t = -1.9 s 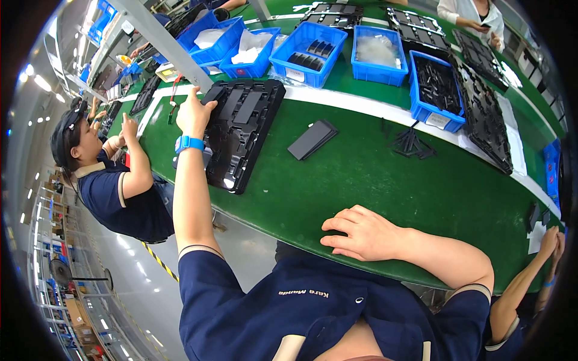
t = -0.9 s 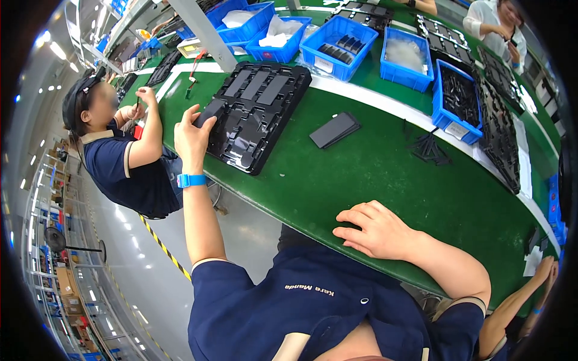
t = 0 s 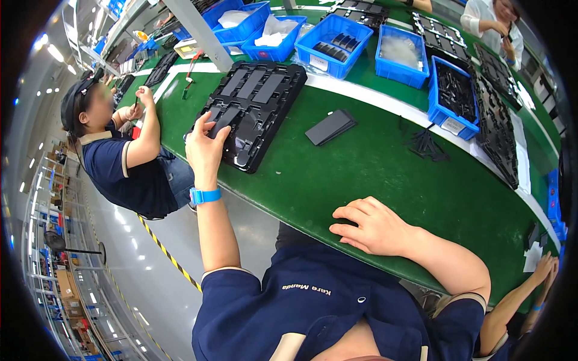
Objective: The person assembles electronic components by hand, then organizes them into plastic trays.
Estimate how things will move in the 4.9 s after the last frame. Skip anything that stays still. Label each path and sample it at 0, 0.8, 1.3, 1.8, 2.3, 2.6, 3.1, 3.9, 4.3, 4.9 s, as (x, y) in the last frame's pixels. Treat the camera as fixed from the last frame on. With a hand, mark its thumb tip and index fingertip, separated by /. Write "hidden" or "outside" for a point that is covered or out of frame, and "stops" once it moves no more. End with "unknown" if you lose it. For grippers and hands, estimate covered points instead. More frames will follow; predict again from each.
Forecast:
handful of dark rectangular panels: (224, 121) (251, 123) (245, 131) stops
black plastic tray: (498, 132) (498, 132) (498, 132) (498, 132) (495, 122) (497, 118) (478, 95) (414, 103) (428, 103) (381, 115)
black plastic tray: (499, 130) (499, 130) (499, 130) (499, 130) (496, 120) (499, 115) (479, 91) (411, 96) (422, 94) (470, 93)
left hand: (226, 129)/(209, 113) (269, 124)/(252, 96) (225, 125)/(204, 107) (216, 136)/(202, 120) (216, 133)/(203, 118) (216, 133)/(201, 117) (244, 131)/(239, 109) (353, 152)/(374, 130) (347, 166)/(358, 136) (340, 176)/(350, 140)
right hand: (344, 241)/(336, 229) (344, 240)/(338, 229) (344, 241)/(338, 229) (405, 189)/(403, 169) (495, 168)/(502, 153) (510, 157)/(515, 146) (489, 141)/(497, 130) (417, 185)/(427, 163) (420, 193)/(431, 167) (487, 173)/(498, 159)

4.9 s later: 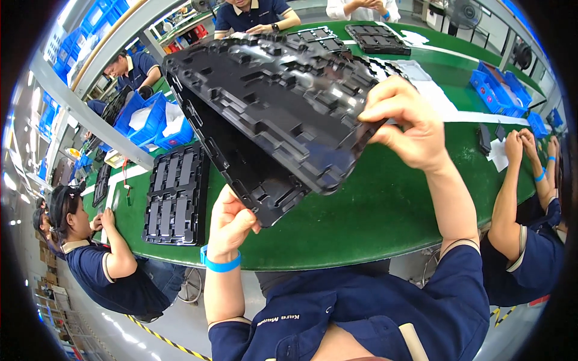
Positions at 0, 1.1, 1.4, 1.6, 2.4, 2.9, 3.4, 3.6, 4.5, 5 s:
small stack of dark rectangular panels: (241, 178) (241, 178) (241, 178) (241, 178) (241, 178) (242, 175) (224, 169) (161, 164) (157, 167) (164, 167)
black plastic tray: (239, 158) (163, 193) (165, 191) (169, 196) (180, 191) (175, 191) stops
black plastic tray: (284, 97) (383, 79) (385, 82) (377, 84) (392, 85) stops
left hand: (250, 214)/(249, 183) (127, 234)/(131, 234) (144, 220)/(133, 216) (151, 219)/(143, 212) (159, 217)/(154, 205) (249, 191)/(234, 165) (226, 182)/(207, 155) (169, 174)/(147, 161) (164, 176)/(145, 166) (171, 173)/(154, 166)
right hand: (367, 136)/(365, 118) (419, 110)/(412, 98) (416, 118)/(409, 103) (408, 119)/(401, 99) (399, 121)/(395, 105) (357, 169)/(348, 164) stops

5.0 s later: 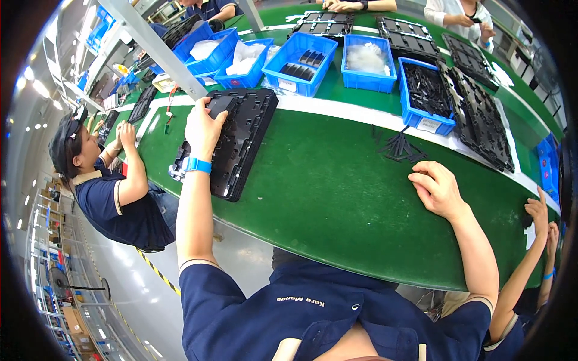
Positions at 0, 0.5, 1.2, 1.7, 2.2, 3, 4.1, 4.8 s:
small stack of dark rectangular panels: (219, 106) (239, 108) (191, 149) stops
thick stack of dark rectangular panels: (527, 218) (527, 218) (527, 218) (527, 218) (527, 218) (527, 218) (507, 210) (375, 212)
left hand: (225, 113)/(208, 101) (244, 115)/(230, 101) (194, 156)/(180, 148) (226, 142)/(219, 125) (228, 130)/(216, 114) (321, 137)/(322, 90) (363, 193)/(374, 171) (365, 213)/(370, 189)

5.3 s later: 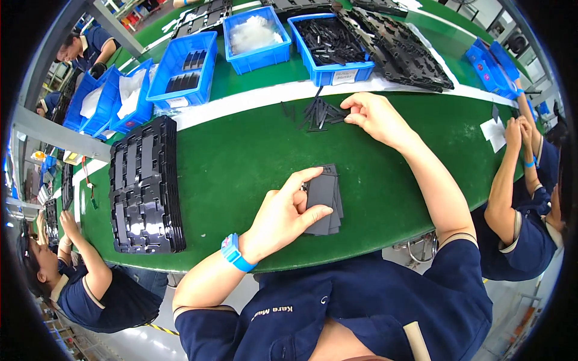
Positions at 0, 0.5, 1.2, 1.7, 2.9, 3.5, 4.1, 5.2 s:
dark rectangular panel: (321, 199) (280, 167) (295, 168) (298, 169) (285, 167) (290, 170) (276, 162) (135, 209)
left hand: (322, 211)/(316, 171) (282, 173)/(259, 131) (295, 184)/(290, 137) (295, 184)/(296, 140) (299, 183)/(285, 135) (290, 182)/(274, 128) (284, 174)/(262, 132) (132, 211)/(126, 202)
right hand: (348, 118)/(347, 108) (341, 124)/(342, 118) (310, 150)/(310, 146) (308, 153)/(310, 150) (310, 163)/(300, 147) (306, 153)/(307, 161) (339, 113)/(341, 108) (339, 122)/(343, 119)

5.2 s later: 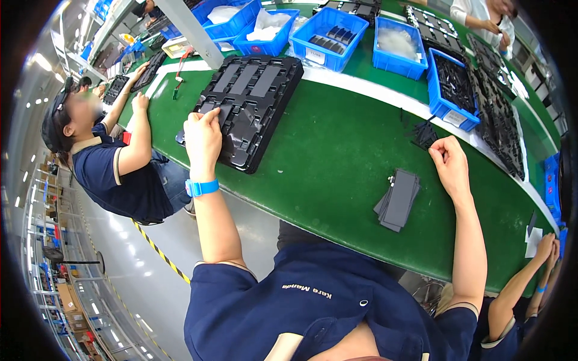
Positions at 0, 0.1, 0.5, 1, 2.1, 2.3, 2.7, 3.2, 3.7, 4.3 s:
dark rectangular panel: (399, 199) (399, 199) (399, 199) (397, 198) (394, 144) (400, 151) (403, 155) (403, 153) (393, 139) (395, 142)
left hand: (215, 118)/(214, 108) (218, 119)/(215, 107) (304, 119)/(303, 99) (397, 205)/(407, 161) (389, 158)/(396, 123) (383, 171)/(405, 131) (384, 173)/(410, 137) (387, 172)/(408, 135) (385, 164)/(397, 122) (379, 158)/(391, 113)
right hand: (433, 152)/(436, 151) (432, 152)/(436, 151) (435, 148)/(438, 149) (432, 149)/(434, 150) (423, 145)/(418, 143) (419, 147)/(415, 146) (412, 152)/(411, 150) (416, 149)/(411, 145) (424, 153)/(427, 141) (426, 145)/(426, 140)

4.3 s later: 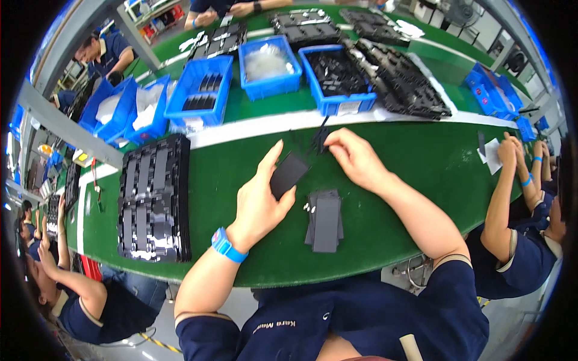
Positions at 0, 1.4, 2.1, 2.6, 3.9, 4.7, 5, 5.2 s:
dark rectangular panel: (288, 176) (156, 228) stops
dark rectangular panel: (326, 224) (326, 224) (326, 224) (326, 224) (322, 215) (300, 178) (302, 181) (307, 183)
left hand: (289, 190)/(277, 144) (164, 229)/(151, 226) (165, 227)/(153, 224) (189, 220)/(164, 216) (323, 220)/(324, 173) (308, 200)/(296, 153) (302, 199)/(302, 155) (303, 200)/(308, 159)
right hand: (330, 150)/(328, 145) (337, 152)/(330, 138) (331, 153)/(326, 142) (337, 151)/(332, 139) (338, 159)/(338, 151) (326, 165)/(322, 161) (318, 166)/(315, 162) (317, 171)/(314, 166)

